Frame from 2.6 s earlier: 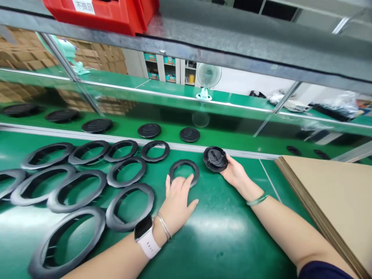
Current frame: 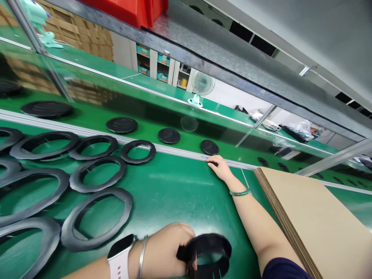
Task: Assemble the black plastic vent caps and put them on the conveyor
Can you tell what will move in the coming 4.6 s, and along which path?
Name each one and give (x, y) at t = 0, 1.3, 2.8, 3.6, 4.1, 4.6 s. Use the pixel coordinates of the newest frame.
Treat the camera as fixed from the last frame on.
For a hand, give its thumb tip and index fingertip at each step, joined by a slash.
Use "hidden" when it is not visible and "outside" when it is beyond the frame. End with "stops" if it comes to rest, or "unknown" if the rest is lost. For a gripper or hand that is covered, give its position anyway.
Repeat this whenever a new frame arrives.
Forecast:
black plastic ring: (208, 257) (207, 254) (206, 245) (205, 233) (204, 233) (198, 211)
black plastic ring: (138, 152) (143, 162) (143, 167) stops
black plastic disc insert: (263, 162) (263, 162) (263, 162) (256, 161) (250, 157) (240, 153)
left hand: (192, 271)/(191, 272) (197, 273)/(197, 268) (193, 269)/(200, 268) (189, 265)/(199, 257) (189, 266)/(199, 258) (188, 233)/(191, 222)
right hand: (209, 162)/(206, 161) (160, 159)/(160, 156) (186, 143)/(184, 139) (246, 154)/(249, 156) (249, 156)/(251, 157) (242, 152)/(243, 153)

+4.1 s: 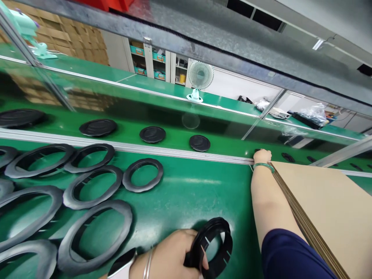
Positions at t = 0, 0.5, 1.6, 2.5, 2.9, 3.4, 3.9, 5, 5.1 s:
black plastic ring: (212, 248) (204, 221) (193, 199) (192, 200) (192, 200) (191, 200) (194, 201) (195, 208) (194, 209)
black plastic disc insert: (259, 152) (247, 149) (198, 198) (199, 199) (200, 199) (201, 199) (198, 201) (197, 208) (196, 209)
left hand: outside/(209, 275) (195, 244)/(198, 231) (194, 221)/(183, 201) (192, 222)/(181, 203) (192, 222)/(182, 202) (192, 222)/(182, 201) (193, 215)/(182, 196) (188, 207)/(183, 202) (188, 207)/(183, 203)
right hand: (257, 150)/(259, 152) (249, 147)/(250, 148) (197, 203)/(197, 208) (196, 203)/(194, 205) (196, 204)/(191, 199) (196, 203)/(189, 195) (196, 191)/(197, 190) (192, 214)/(192, 196) (191, 214)/(192, 197)

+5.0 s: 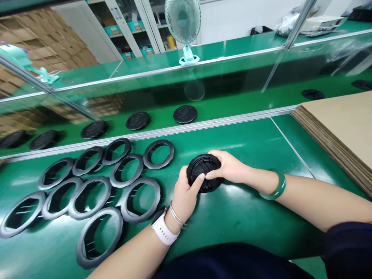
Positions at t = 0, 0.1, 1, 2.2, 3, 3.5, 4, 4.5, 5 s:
black plastic ring: (205, 173) (204, 174) (201, 143) (212, 100) (206, 107) stops
black plastic ring: (159, 154) (159, 154) (227, 181) (216, 175) (215, 174) (216, 178) (217, 179) (220, 181) (206, 169)
black plastic disc insert: (205, 173) (204, 174) (201, 141) (212, 100) (206, 107) stops
black plastic disc insert: (313, 95) (313, 95) (313, 95) (313, 95) (313, 95) (313, 95) (298, 92) (273, 93) (256, 96)
left hand: (202, 173)/(197, 169) (202, 173)/(198, 170) (200, 189)/(213, 172) (217, 185)/(213, 181) (216, 192)/(210, 180) (211, 179)/(215, 184) (218, 197)/(214, 185) (217, 202)/(217, 190) (208, 186)/(204, 178)
right hand: (206, 178)/(203, 163) (205, 178)/(204, 164) (221, 134)/(214, 131) (228, 116)/(225, 106) (235, 113)/(235, 104) (250, 107)/(253, 99) (277, 97)/(286, 93) (278, 100)/(277, 97) (265, 97)/(265, 99)

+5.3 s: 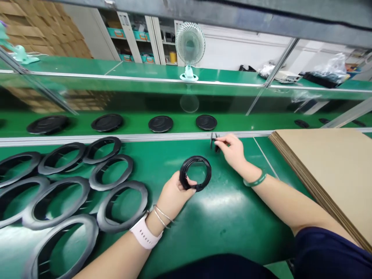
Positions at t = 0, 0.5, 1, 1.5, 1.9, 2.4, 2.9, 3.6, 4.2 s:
black plastic ring: (195, 174) (192, 171) (193, 171) (194, 172) (194, 173) (194, 173) (194, 175) (196, 174) (239, 121)
black plastic disc insert: (214, 142) (199, 165) (198, 167) (199, 168) (198, 169) (195, 171) (196, 174) (197, 174) (239, 121)
left hand: (196, 189)/(190, 181) (198, 187)/(187, 174) (197, 187)/(188, 175) (198, 189)/(188, 176) (197, 190)/(189, 176) (199, 188)/(186, 172) (196, 181)/(189, 172) (193, 177)/(186, 171) (197, 180)/(193, 171)
right hand: (216, 140)/(216, 141) (198, 173)/(196, 172) (198, 174)/(197, 175) (197, 175)/(196, 176) (198, 173)/(190, 169) (199, 161)/(196, 159) (197, 164)/(201, 164) (198, 172)/(196, 161) (212, 145)/(208, 137)

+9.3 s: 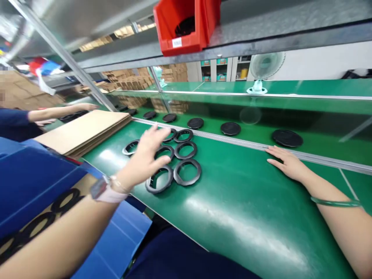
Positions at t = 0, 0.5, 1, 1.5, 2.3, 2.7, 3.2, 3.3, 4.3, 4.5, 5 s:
black plastic ring: (184, 136) (184, 136) (184, 136) (184, 136) (197, 137) (206, 137) (212, 142) (216, 146) (224, 149) stops
black plastic ring: (169, 135) (169, 135) (169, 135) (168, 135) (180, 140) (197, 151) (196, 155) (196, 157) (201, 158) stops
black plastic ring: hidden (147, 135) (147, 135) (148, 135) (162, 138) (174, 150) (175, 150) (175, 150) (187, 147) (194, 143) (200, 140)
black plastic ring: (185, 150) (189, 151) (233, 168) (239, 169) stops
black plastic ring: (164, 154) (167, 156) (206, 170) (210, 173) (210, 173) (209, 174) (213, 183) (216, 187) (220, 187) stops
black plastic ring: hidden (147, 149) (147, 149) (151, 150) (158, 155) (165, 163) (177, 175) (177, 175) (176, 176) (176, 176) (180, 183)
black plastic ring: (132, 147) (132, 147) (132, 147) (132, 147) (132, 147) (132, 147) (132, 147) (132, 147) (164, 151) (174, 151) (184, 154)
black plastic ring: (187, 172) (193, 173) (244, 205) (251, 209) stops
black plastic ring: (159, 180) (167, 184) (211, 210) (212, 211) (212, 211) (212, 211) (213, 223) (214, 227) stops

